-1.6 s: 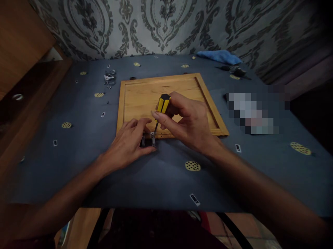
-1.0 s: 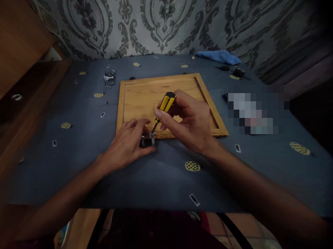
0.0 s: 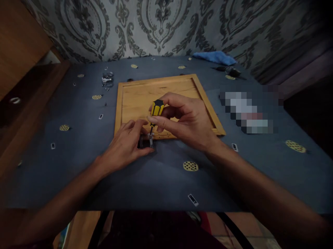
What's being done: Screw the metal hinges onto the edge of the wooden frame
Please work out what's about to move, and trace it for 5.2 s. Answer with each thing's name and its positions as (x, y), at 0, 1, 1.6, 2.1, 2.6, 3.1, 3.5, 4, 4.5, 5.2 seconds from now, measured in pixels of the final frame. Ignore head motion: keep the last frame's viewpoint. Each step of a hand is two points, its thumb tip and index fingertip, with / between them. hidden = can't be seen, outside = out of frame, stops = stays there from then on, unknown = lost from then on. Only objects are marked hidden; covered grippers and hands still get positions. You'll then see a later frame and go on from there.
right hand: (142, 120)/(159, 119) (146, 115)/(160, 115) (143, 121)/(150, 115) (141, 122)/(160, 120) (146, 114)/(158, 113) (142, 121)/(156, 119) (144, 119)/(153, 118) (151, 110)/(171, 116) (144, 119)/(161, 121) (145, 119)/(146, 110)

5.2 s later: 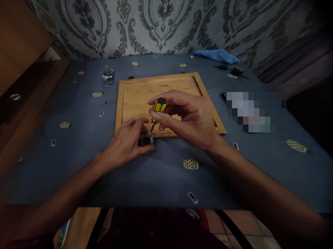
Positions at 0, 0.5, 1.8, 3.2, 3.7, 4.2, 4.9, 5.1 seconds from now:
yellow and black screwdriver: (157, 113) (168, 108) (157, 114) (157, 115) (158, 114) (157, 115) (168, 103) (167, 108)
right hand: (147, 116)/(147, 107) (157, 102)/(173, 107) (146, 114)/(157, 115) (148, 116)/(153, 113) (148, 115)/(151, 112) (146, 118)/(155, 115) (166, 88)/(176, 96) (166, 99)/(176, 99)

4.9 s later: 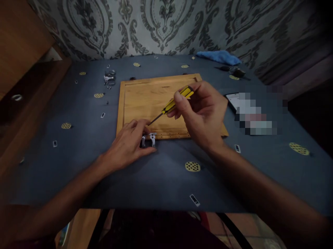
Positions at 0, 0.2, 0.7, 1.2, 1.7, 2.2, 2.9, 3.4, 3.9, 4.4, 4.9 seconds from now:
yellow and black screwdriver: (171, 107) (170, 111) (165, 120) stops
small metal screw: hidden hidden hidden hidden hidden hidden (107, 103) (106, 101) (123, 103) (159, 112) (164, 116)
left hand: (153, 148)/(152, 127) (152, 148)/(153, 126) (152, 148)/(154, 126) (131, 121)/(130, 111) (93, 104)/(94, 104) (100, 108)/(105, 106) (106, 103)/(106, 105) (106, 101)/(105, 103) (128, 103)/(122, 107) (158, 111)/(153, 116) (175, 118)/(162, 119)
right hand: (170, 92)/(179, 99) (169, 102)/(179, 101) (167, 119)/(165, 119) (168, 118)/(166, 117) (169, 118)/(166, 119) (168, 118)/(165, 119) (168, 118)/(166, 121) (169, 117)/(167, 119) (168, 118)/(164, 119) (156, 111)/(150, 122) (166, 114)/(165, 120)

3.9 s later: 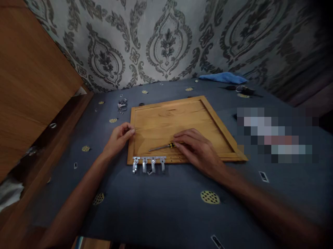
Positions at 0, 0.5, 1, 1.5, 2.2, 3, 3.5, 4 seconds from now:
small metal screw: (134, 129) (164, 140) (169, 146) (170, 149) (170, 149) (174, 147) (170, 149) (166, 157)
left hand: (138, 130)/(133, 132) (164, 140)/(160, 143) (179, 149)/(168, 148) (182, 151)/(168, 151) (179, 153)/(168, 146) (169, 160)/(164, 148) (163, 175)/(165, 148) (164, 174)/(165, 148)
right hand: (176, 143)/(171, 144) (162, 142)/(157, 150) (170, 147)/(171, 149) (162, 152)/(169, 155) (169, 150)/(171, 154) (175, 146)/(174, 150) (173, 149)/(172, 153) (167, 156)/(166, 156)

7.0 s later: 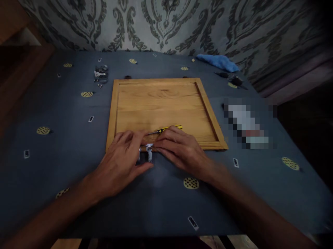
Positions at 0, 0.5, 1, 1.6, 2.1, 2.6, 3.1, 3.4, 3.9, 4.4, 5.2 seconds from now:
yellow and black screwdriver: (161, 131) (161, 131) (161, 131) (164, 128) (185, 126) (182, 130) (177, 133) (176, 135) (170, 140) (163, 136) (163, 143)
right hand: (156, 148)/(152, 150) (154, 150)/(149, 150) (158, 148)/(152, 148) (178, 131)/(173, 130) (179, 126)/(189, 130) (172, 134)/(179, 131) (168, 137)/(175, 135) (167, 141)/(174, 142) (161, 147)/(168, 151) (151, 143)/(161, 144) (146, 153)/(159, 150)

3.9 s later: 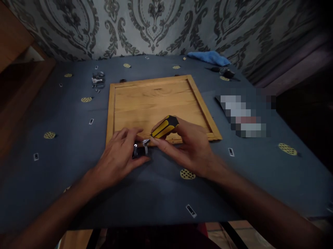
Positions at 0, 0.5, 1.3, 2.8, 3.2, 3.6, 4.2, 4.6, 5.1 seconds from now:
yellow and black screwdriver: (158, 131) (151, 128) (150, 134) (163, 126) (159, 128) (142, 130) (139, 131) (138, 132) (142, 130)
left hand: (146, 154)/(145, 133) (145, 154)/(144, 136) (145, 154)/(145, 134) (146, 156)/(143, 134) (145, 155)/(143, 135) (146, 153)/(143, 137) stops
right hand: (150, 138)/(157, 141) (141, 135)/(151, 136) (134, 141)/(149, 141) (152, 129)/(156, 125) (148, 133)/(153, 130) (133, 135)/(141, 139) (127, 138)/(136, 137) (125, 138)/(137, 135) (129, 136)/(140, 131)

